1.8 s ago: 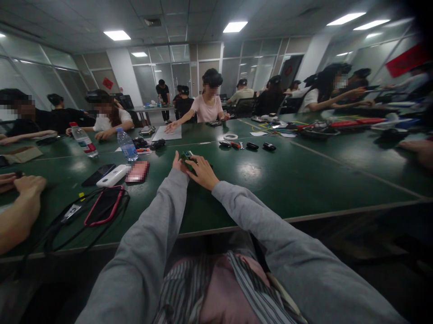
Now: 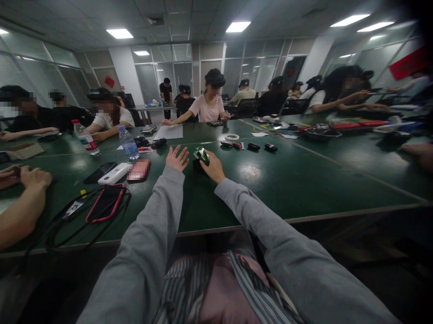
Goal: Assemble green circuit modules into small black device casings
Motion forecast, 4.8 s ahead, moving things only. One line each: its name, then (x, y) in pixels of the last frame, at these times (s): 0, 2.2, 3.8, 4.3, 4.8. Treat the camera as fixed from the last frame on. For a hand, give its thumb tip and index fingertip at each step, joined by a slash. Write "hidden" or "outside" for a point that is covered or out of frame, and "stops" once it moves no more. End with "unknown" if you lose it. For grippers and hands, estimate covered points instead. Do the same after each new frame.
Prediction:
green circuit board module: (202, 156) (315, 159) hidden (310, 161) (257, 164)
small black device casing: (198, 164) (305, 164) hidden (300, 164) (254, 167)
left hand: (172, 147)/(180, 145) (179, 153)/(184, 153) stops
right hand: (202, 161)/(204, 150) (311, 159)/(319, 150) unknown

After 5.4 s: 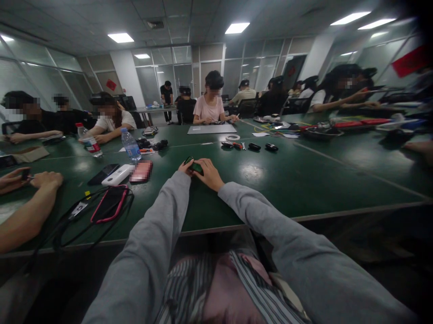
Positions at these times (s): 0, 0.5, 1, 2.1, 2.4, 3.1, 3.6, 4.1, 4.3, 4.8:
small black device casing: (194, 172) (194, 171) (193, 171) (194, 171) (194, 171) (205, 173) (199, 166) stops
left hand: (194, 159)/(193, 157) (193, 159)/(191, 157) (190, 159)/(189, 156) (191, 159)/(188, 155) (191, 159)/(187, 155) (197, 160)/(195, 153) (196, 158)/(202, 159) stops
right hand: (194, 172)/(193, 162) (201, 165)/(201, 162) (201, 169)/(199, 164) (202, 167)/(199, 164) (201, 167)/(199, 164) (203, 162)/(198, 165) (204, 161)/(203, 161) (202, 164)/(206, 160) (202, 165)/(206, 161) (200, 167)/(205, 162)

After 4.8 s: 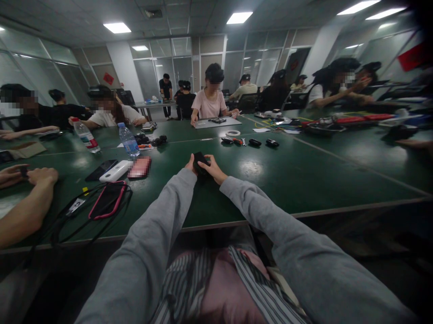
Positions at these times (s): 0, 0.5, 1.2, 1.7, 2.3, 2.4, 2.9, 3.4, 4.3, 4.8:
green circuit board module: (199, 170) (197, 169) (195, 164) (193, 163) (192, 162) (192, 162) (192, 163) (192, 157) (201, 151) (207, 151)
small black device casing: (201, 162) (201, 162) (208, 157) (209, 160) (206, 164) (206, 165) (207, 167) (204, 168) (207, 158) (209, 156)
left hand: (193, 151)/(204, 156) (193, 152)/(203, 156) (188, 154)/(195, 156) (186, 153)/(195, 156) (185, 152)/(196, 156) (185, 152)/(196, 155) (186, 152)/(196, 156) (183, 148)/(194, 149) (185, 141)/(198, 140) (185, 140)/(195, 139)
right hand: (200, 163)/(204, 158) (199, 163)/(202, 158) (209, 154)/(217, 151) (212, 155)/(211, 155) (209, 157)/(207, 157) (208, 158)/(207, 158) (210, 160)/(207, 159) (206, 156)/(205, 150) (201, 159)/(207, 146) (204, 155)/(213, 143)

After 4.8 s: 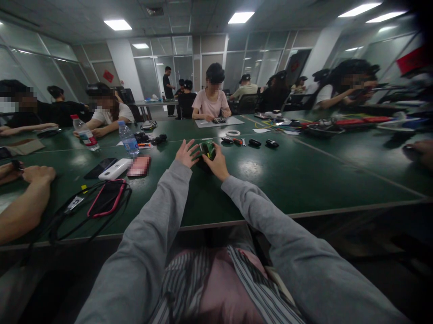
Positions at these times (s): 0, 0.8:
small black device casing: (209, 156) (202, 162)
left hand: (185, 139)/(196, 138) (176, 144)/(183, 144)

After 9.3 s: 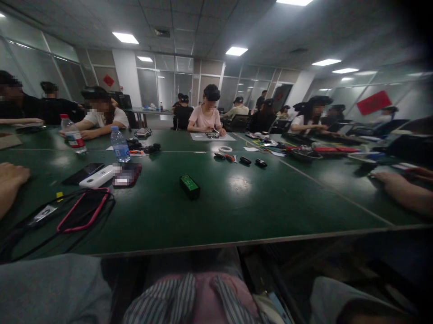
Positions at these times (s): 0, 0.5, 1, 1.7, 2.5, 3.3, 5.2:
green circuit board module: (189, 183) (189, 183) (189, 183) (188, 178) (187, 173) (189, 172) hidden
small black device casing: (190, 191) (190, 191) (190, 191) (187, 183) (187, 177) (188, 177) (198, 169)

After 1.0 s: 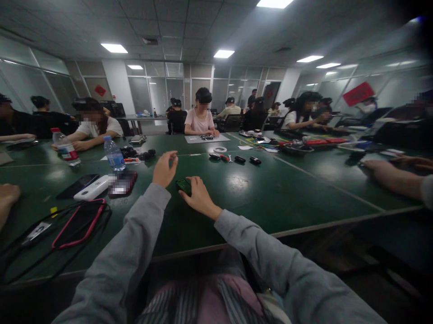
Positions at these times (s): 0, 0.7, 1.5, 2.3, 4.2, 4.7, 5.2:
green circuit board module: (183, 185) (184, 182) (182, 177) (184, 176) hidden (180, 178) (176, 176)
small black device casing: (184, 191) (182, 187) (181, 181) (183, 181) (192, 172) stops
left hand: (178, 161)/(176, 155) (179, 176)/(179, 174) (177, 173)/(176, 170) (177, 173)/(176, 172) (170, 166)/(180, 170) stops
right hand: (182, 190)/(186, 178) (181, 187)/(182, 179) (182, 184)/(184, 174) (183, 183)/(186, 174) (190, 172)/(196, 166) (193, 168)/(192, 165) (191, 170)/(192, 170)

